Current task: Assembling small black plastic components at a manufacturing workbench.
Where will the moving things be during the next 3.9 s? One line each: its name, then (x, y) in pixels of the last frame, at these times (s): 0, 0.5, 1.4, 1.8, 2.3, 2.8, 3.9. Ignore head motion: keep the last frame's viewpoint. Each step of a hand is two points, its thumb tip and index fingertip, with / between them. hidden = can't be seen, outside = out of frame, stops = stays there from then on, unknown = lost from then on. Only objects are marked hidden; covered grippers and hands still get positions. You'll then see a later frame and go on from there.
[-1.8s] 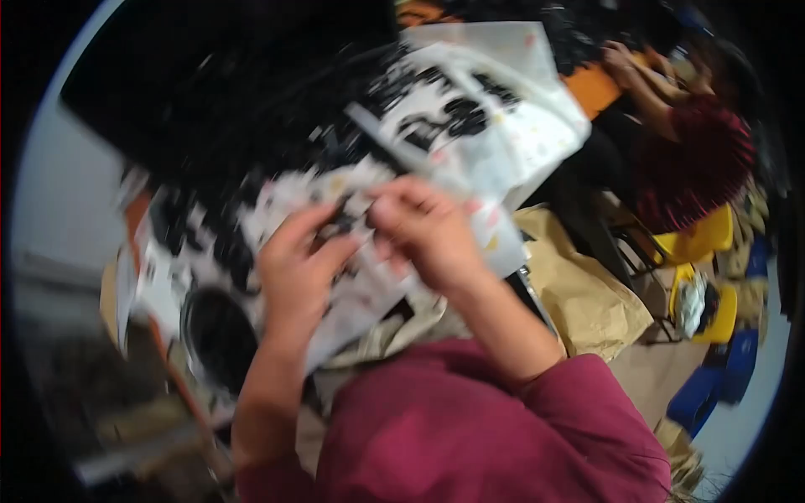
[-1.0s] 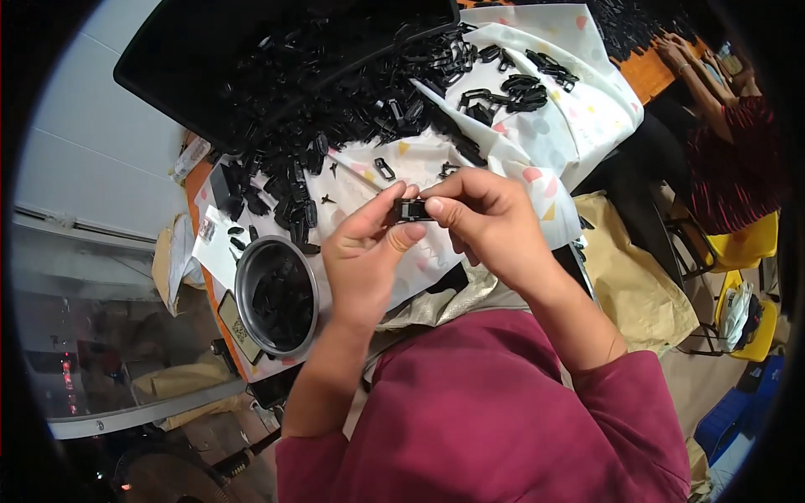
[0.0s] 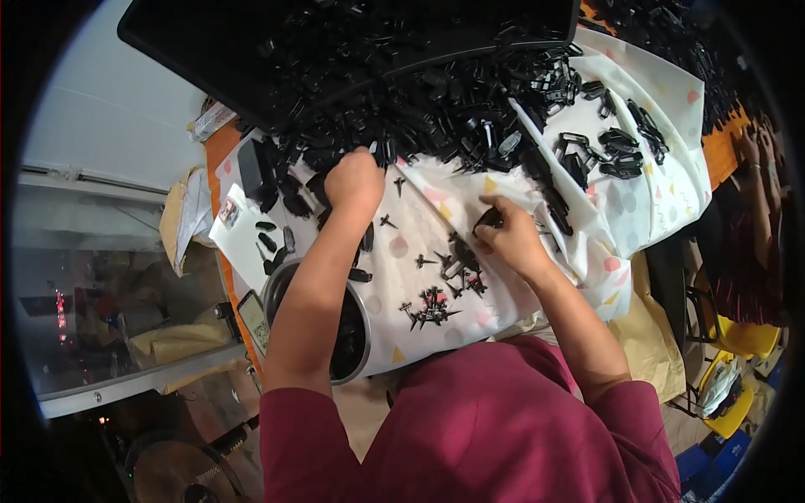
black plastic clip body: (375, 153) (438, 222) (440, 269) (444, 270) (470, 259) hidden hidden
black plastic loop frame: (487, 220) (456, 215) (470, 265) (475, 268) (483, 266) hidden hidden
black plastic clip body: hidden hidden hidden hidden hidden (361, 166) (457, 232)
black plastic loop frame: hidden hidden hidden hidden hidden (494, 139) (462, 199)
left hand: (377, 168)/(364, 164) (431, 229)/(427, 209) (463, 285)/(441, 237) (458, 286)/(444, 250) (444, 258)/(462, 240) (362, 154)/(362, 166) (451, 261)/(447, 234)
right hand: (483, 230)/(481, 204) (466, 227)/(464, 205) (481, 278)/(469, 250) (494, 280)/(477, 256) (471, 283)/(477, 259) (497, 143)/(506, 135) (469, 202)/(463, 187)

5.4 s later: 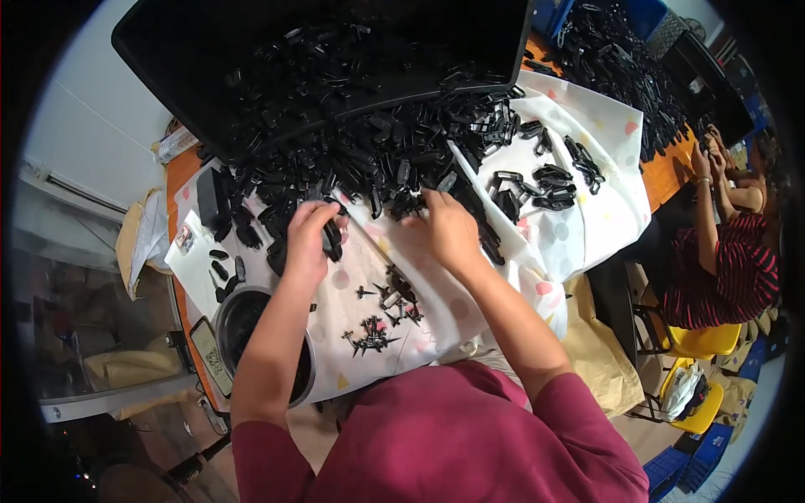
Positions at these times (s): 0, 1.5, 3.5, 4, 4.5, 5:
black plastic clip body: (335, 209) (367, 252) (381, 260) (271, 325) hidden hidden
black plastic loop frame: (418, 205) (405, 242) (394, 263) (275, 321) hidden hidden
black plastic clip body: hidden hidden hidden hidden (311, 242) (355, 255)
black plastic loop frame: hidden hidden hidden (391, 300) (405, 256) (380, 256)
left hand: (332, 203)/(335, 204) (392, 257)/(391, 222) (365, 264)/(375, 246) (283, 323)/(271, 308) (316, 260)/(305, 248) (361, 267)/(346, 250)
right hand: (415, 214)/(427, 197) (413, 236)/(402, 212) (398, 275)/(400, 247) (402, 304)/(400, 282) (399, 264)/(400, 249) (395, 252)/(377, 243)

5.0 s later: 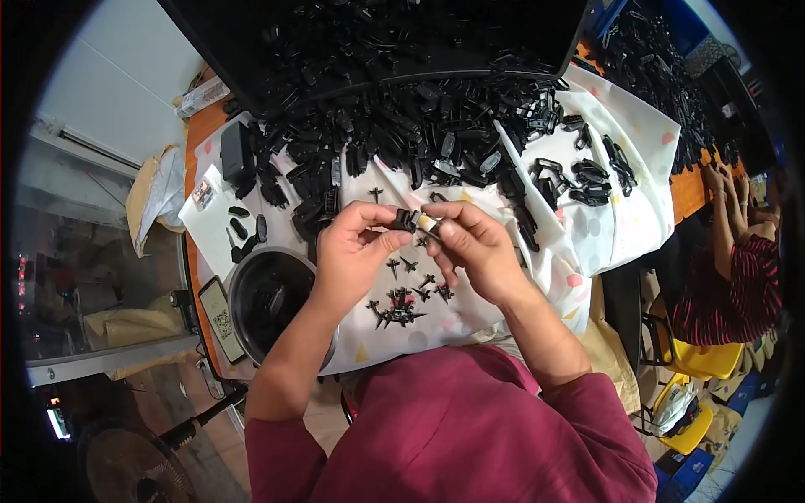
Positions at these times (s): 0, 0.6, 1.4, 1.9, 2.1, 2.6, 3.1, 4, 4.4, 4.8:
black plastic clip body: (402, 221) (417, 244) (428, 237) (420, 208) hidden hidden hidden hidden hidden hidden
black plastic loop frame: (429, 225) (443, 245) (440, 243) (428, 212) hidden hidden hidden hidden hidden hidden
black plastic clip body: hidden hidden hidden hidden (320, 161) (368, 171) (407, 218) (426, 227) (353, 216) hidden
black plastic loop frame: hidden (444, 203) (444, 203) (444, 203) (444, 203) (440, 193) (439, 226) (449, 234) (360, 222) hidden
left hand: (408, 235)/(392, 215) (420, 261)/(414, 233) (406, 229)/(418, 220) (399, 193)/(410, 185) (327, 158)/(331, 157) (365, 175)/(365, 173) (423, 244)/(425, 199) (434, 233)/(436, 217) (343, 192)/(359, 197) (340, 213)/(323, 206)
right hand: (447, 223)/(426, 211) (452, 236)/(447, 239) (430, 251)/(440, 246) (433, 223)/(437, 215) (458, 195)/(462, 188) (447, 199)/(444, 189) (445, 241)/(440, 211) (457, 251)/(452, 219) (477, 207)/(478, 190) (493, 190)/(495, 179)

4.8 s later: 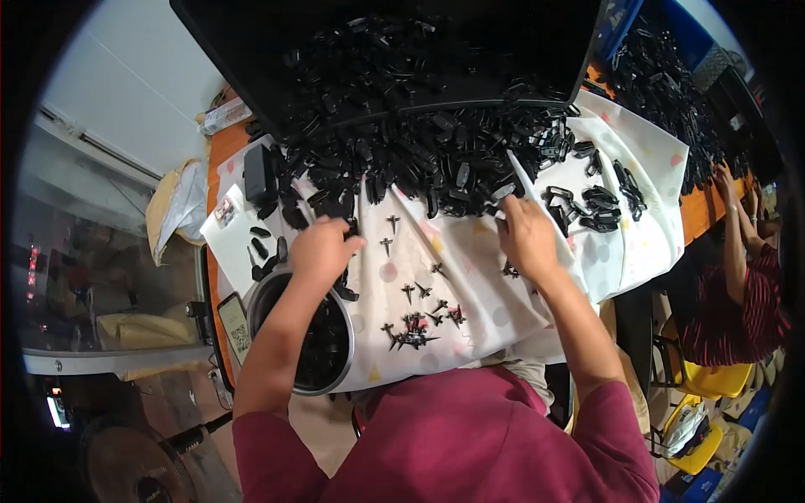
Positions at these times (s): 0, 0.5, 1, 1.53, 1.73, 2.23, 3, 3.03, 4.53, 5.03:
black plastic clip body: (348, 230) (422, 239) (403, 261) (440, 257) (440, 261) (450, 268) hidden hidden hidden hidden
black plastic loop frame: (504, 211) (471, 228) (451, 246) (466, 262) (464, 265) (471, 277) hidden hidden hidden hidden
black plastic loop frame: hidden hidden hidden hidden hidden hidden (516, 224) (514, 224) (457, 259) (457, 273)
left hand: (359, 239)/(343, 232) (411, 247)/(417, 258) (432, 273)/(413, 254) (442, 275)/(437, 242) (443, 280)/(439, 249) (464, 281)/(463, 257) (334, 295)/(322, 273) (339, 281)/(329, 261) (439, 277)/(434, 242) (435, 286)/(433, 258)
right hand: (506, 219)/(508, 209) (454, 240)/(467, 211) (453, 241)/(454, 210) (465, 271)/(469, 243) (475, 276)/(473, 253) (476, 286)/(478, 266) (528, 224)/(528, 218) (527, 224)/(527, 217) (459, 275)/(460, 251) (476, 286)/(465, 264)

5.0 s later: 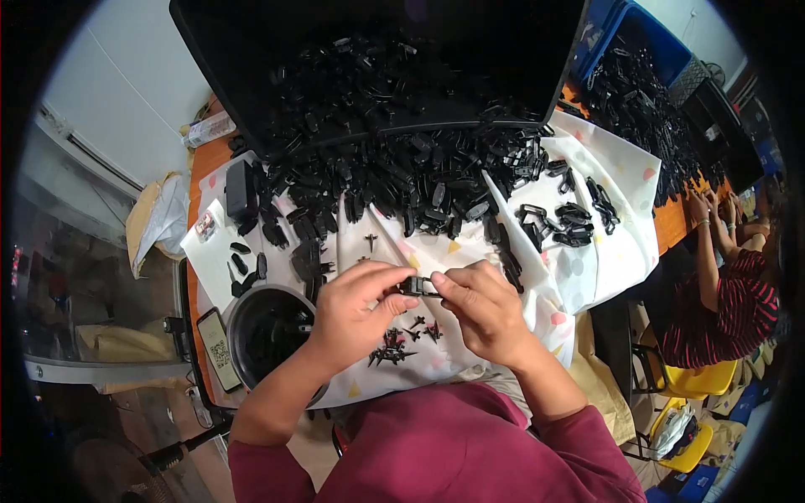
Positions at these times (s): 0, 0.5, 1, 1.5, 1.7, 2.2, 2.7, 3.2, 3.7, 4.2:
black plastic clip body: (410, 285) (427, 291) hidden hidden hidden hidden hidden hidden hidden hidden
black plastic clip body: hidden hidden (306, 239) (344, 252) (404, 272) (417, 268) (426, 284) (436, 277) (324, 258) hidden
black plastic loop frame: hidden hidden (502, 232) (507, 252) (484, 265) (457, 272) (457, 285) (451, 282) (328, 265) hidden
bunch of black plastic loop frames: (572, 225) (572, 225) (572, 225) (572, 225) (572, 225) (572, 225) (572, 225) (572, 225) (572, 225) (553, 219)
left hand: (411, 300)/(409, 272) (413, 290)/(419, 272) (306, 242)/(300, 239) (346, 254)/(350, 232) (411, 284)/(414, 257) (429, 277)/(428, 258) (438, 298)/(432, 273) (438, 285)/(443, 274) (310, 230)/(323, 234) (318, 258)/(313, 241)
right hand: (451, 299)/(440, 277) (433, 306)/(439, 287) (500, 241)/(513, 234) (509, 251)/(511, 252) (493, 246)/(489, 238) (447, 289)/(449, 248) (463, 296)/(461, 267) (455, 301)/(456, 273) (526, 228)/(541, 204) (519, 231)/(532, 202)

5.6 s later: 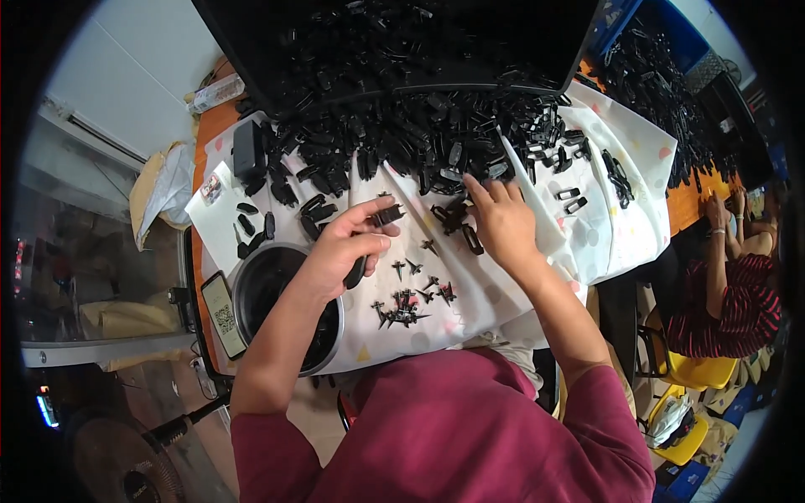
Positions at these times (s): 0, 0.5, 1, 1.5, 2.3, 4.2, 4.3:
black plastic clip body: (386, 216) (368, 240) (375, 239) (389, 248) (430, 248) hidden hidden
black plastic loop frame: hidden hidden (453, 220) (444, 213) (454, 248) hidden hidden
bunch of black plastic loop frames: (460, 219) (460, 210) (475, 221) (480, 212) (480, 212) hidden hidden
left hand: (383, 234)/(390, 208) (381, 244)/(377, 218) (385, 241)/(377, 225) (401, 256)/(396, 235) (436, 259)/(429, 235) (418, 231)/(426, 203) (420, 239)/(427, 207)
right hand: (473, 206)/(469, 183) (430, 205)/(440, 204) (477, 225)/(469, 215) (468, 219)/(463, 206) (457, 239)/(454, 246) (469, 229)/(459, 216) (469, 231)/(460, 219)

